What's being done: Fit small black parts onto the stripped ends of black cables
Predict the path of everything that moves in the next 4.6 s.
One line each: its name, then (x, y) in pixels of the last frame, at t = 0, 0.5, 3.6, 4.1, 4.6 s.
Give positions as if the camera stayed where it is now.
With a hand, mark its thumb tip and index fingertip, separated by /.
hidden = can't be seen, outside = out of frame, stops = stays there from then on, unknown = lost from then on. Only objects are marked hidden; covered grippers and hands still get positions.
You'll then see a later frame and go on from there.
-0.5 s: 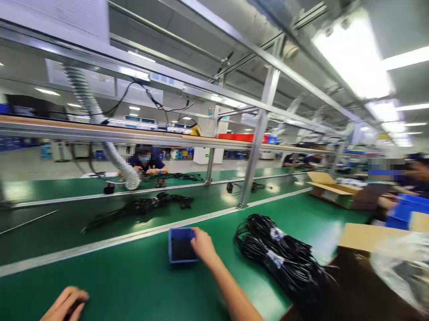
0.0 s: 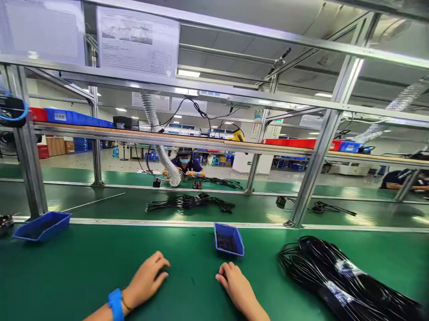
left hand: (165, 273)/(170, 270) (190, 247)/(195, 247) unknown
right hand: (222, 272)/(221, 277) (215, 250)/(207, 248) unknown

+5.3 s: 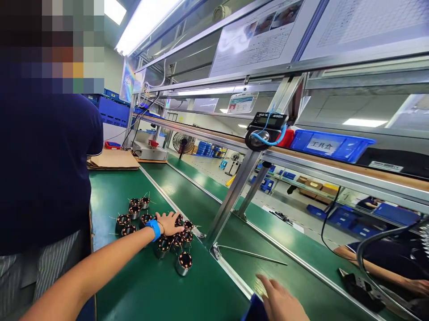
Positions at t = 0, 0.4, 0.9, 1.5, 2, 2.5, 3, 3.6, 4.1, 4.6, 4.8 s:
blue bin of short black sleeves: (255, 310) (255, 310) (255, 310) outside outside hidden hidden hidden hidden hidden hidden
bunch of copper-wound stators: (176, 239) (171, 236) (188, 283) outside outside outside stops
left hand: (185, 228)/(180, 212) (183, 225)/(179, 215) (201, 266)/(194, 245) outside/(217, 282) outside unknown
right hand: (266, 291)/(250, 274) (179, 223)/(180, 216) (197, 260)/(196, 249) outside/(278, 315) outside unknown

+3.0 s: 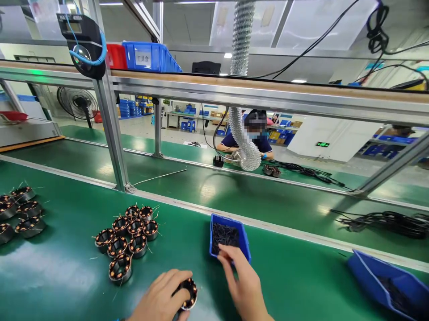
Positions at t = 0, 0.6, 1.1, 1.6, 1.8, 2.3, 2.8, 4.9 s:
copper-wound stator ring: (186, 293) (187, 294) (185, 292) (184, 245) (182, 226) stops
copper-wound stator ring: hidden hidden hidden hidden hidden (192, 297) (191, 286) (187, 244)
left hand: (181, 299)/(189, 297) (188, 302)/(190, 297) (189, 298)/(185, 296) (187, 262)/(183, 242) (168, 240)/(156, 229) (175, 297)/(193, 294) (178, 300)/(189, 292) (173, 265)/(174, 244)
right hand: (222, 258)/(215, 248) (206, 283)/(202, 273) unknown

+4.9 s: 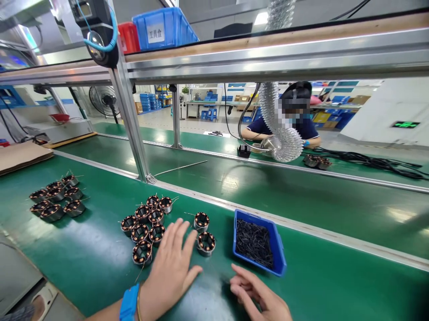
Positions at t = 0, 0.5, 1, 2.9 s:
copper-wound stator ring: hidden (209, 293) (218, 304) (186, 237)
left hand: (191, 258)/(192, 238) (201, 297)/(205, 314) outside (178, 247)/(190, 253)
right hand: (233, 287)/(228, 269) (234, 282)/(230, 270) (234, 280)/(235, 279) (235, 294)/(230, 291)

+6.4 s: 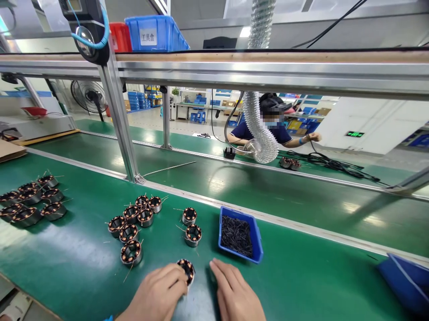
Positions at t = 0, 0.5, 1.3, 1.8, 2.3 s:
copper-wound stator ring: (185, 273) (174, 236) stops
copper-wound stator ring: (131, 253) (129, 255) (187, 304) (186, 305) (182, 280)
left hand: (176, 280)/(186, 294) (133, 252)/(132, 248) (198, 309)/(193, 299) (197, 314)/(193, 299) (183, 286)/(191, 273)

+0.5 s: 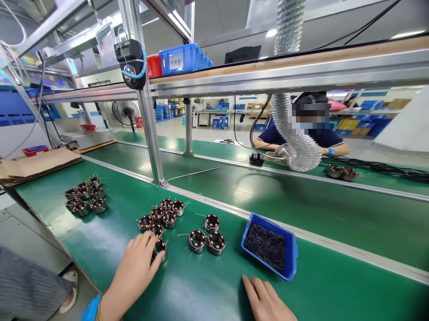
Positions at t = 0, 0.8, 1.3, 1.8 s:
copper-wound stator ring: (158, 251) (211, 312) (210, 312) (205, 286)
left hand: (160, 248)/(159, 245) (223, 320)/(218, 308) outside/(218, 309) (207, 293)/(215, 282)

